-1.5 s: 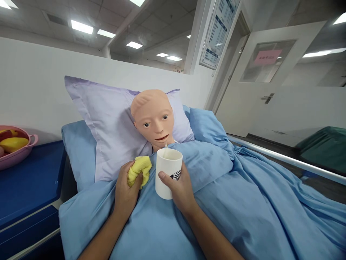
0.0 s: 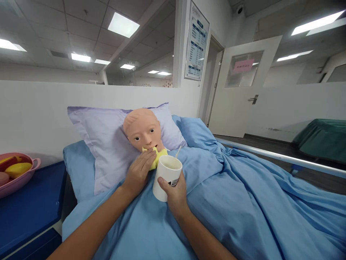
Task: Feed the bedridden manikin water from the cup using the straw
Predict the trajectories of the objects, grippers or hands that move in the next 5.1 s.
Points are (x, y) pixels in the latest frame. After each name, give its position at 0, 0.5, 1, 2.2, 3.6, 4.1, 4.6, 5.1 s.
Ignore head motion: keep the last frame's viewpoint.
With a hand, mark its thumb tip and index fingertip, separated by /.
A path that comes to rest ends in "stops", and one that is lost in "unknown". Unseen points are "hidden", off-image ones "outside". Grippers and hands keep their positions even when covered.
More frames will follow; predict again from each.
white cup with straw: (167, 178) (167, 177) (167, 179) (162, 180) (159, 181) (159, 181) (158, 181) (156, 184)
yellow cloth: (156, 155) (157, 154) (155, 145) (131, 173) (134, 194) stops
left hand: (149, 164)/(158, 153) (153, 165)/(160, 155) (157, 155)/(164, 146) (126, 177)/(117, 166) (126, 193)/(124, 183) stops
right hand: (158, 176)/(166, 164) (158, 177)/(166, 165) (157, 178)/(165, 165) (153, 179)/(159, 167) (151, 176)/(156, 169) (150, 175)/(156, 170) (150, 176)/(154, 170) (148, 180)/(152, 171)

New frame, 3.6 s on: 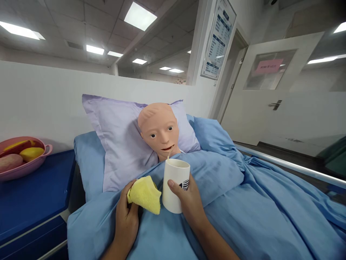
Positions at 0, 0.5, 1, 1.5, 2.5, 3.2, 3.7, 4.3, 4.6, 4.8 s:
white cup with straw: (176, 186) (176, 186) (176, 185) (172, 188) (182, 181) (180, 182) (180, 184) (180, 184) (187, 182) (189, 181)
yellow cloth: (145, 194) (145, 194) (145, 194) (145, 195) (152, 198) (144, 198) (147, 203) (143, 214) (150, 175) (178, 145)
left hand: (136, 193)/(134, 182) (136, 192)/(133, 182) (137, 192)/(135, 183) (137, 193)/(135, 184) (151, 204)/(143, 180) (143, 200)/(148, 188) (148, 208)/(144, 204) (145, 211)/(137, 192) (150, 179)/(152, 169) (175, 154)/(182, 146)
right hand: (168, 179)/(172, 171) (168, 178)/(172, 172) (168, 180)/(169, 172) (165, 183)/(167, 173) (176, 175)/(176, 167) (174, 177)/(175, 166) (173, 177)/(173, 165) (172, 181)/(176, 169) (178, 178)/(185, 168) (181, 176)/(187, 166)

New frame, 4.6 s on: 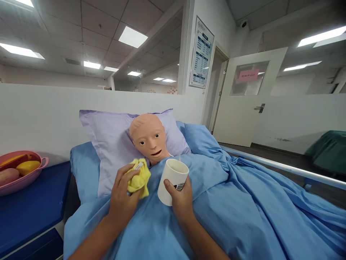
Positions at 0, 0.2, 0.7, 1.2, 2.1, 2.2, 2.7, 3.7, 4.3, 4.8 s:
white cup with straw: (172, 182) (174, 181) (173, 181) (172, 182) (174, 181) (175, 181) (174, 182) (175, 183) (105, 193) (52, 200)
yellow cloth: (139, 178) (163, 150) (157, 168) (161, 158) (160, 159) (161, 158) (162, 160) (159, 168) (14, 184) outside
left hand: (140, 181)/(141, 172) (161, 158)/(166, 151) (156, 172)/(162, 168) (162, 166)/(165, 161) (164, 172)/(169, 165) (164, 170)/(170, 165) (163, 172)/(168, 165) (157, 174)/(164, 169) outside/(20, 182) outside/(1, 214)
right hand: (164, 179)/(172, 170) (166, 177)/(173, 168) (165, 176)/(172, 168) (165, 177)/(172, 168) (168, 174)/(174, 165) (170, 173)/(174, 164) (167, 175)/(173, 167) (171, 179)/(175, 171) unknown

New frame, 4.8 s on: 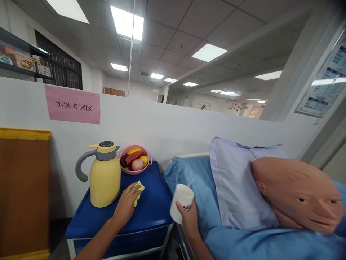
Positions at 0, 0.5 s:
white cup with straw: (182, 203) (158, 182)
left hand: (131, 197)/(143, 191) (135, 191)/(143, 184)
right hand: (177, 199)/(183, 193) (152, 181)/(160, 174)

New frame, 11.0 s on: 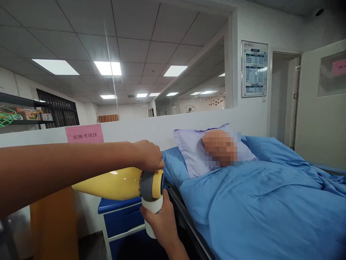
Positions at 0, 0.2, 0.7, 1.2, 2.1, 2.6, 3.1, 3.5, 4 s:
white cup with straw: (152, 215) (150, 219) (148, 222) (146, 219) (146, 215) (153, 213) (155, 215) (152, 206) hidden
yellow thermos jug with gray handle: hidden (114, 186) (114, 189) (112, 188) (111, 180) (118, 179) (123, 181) (125, 175) (117, 173)
right hand: (144, 206)/(150, 196) (140, 209)/(147, 197) (138, 211)/(145, 197) (135, 209)/(144, 197) (137, 206)/(145, 192) (144, 203)/(152, 193) stops

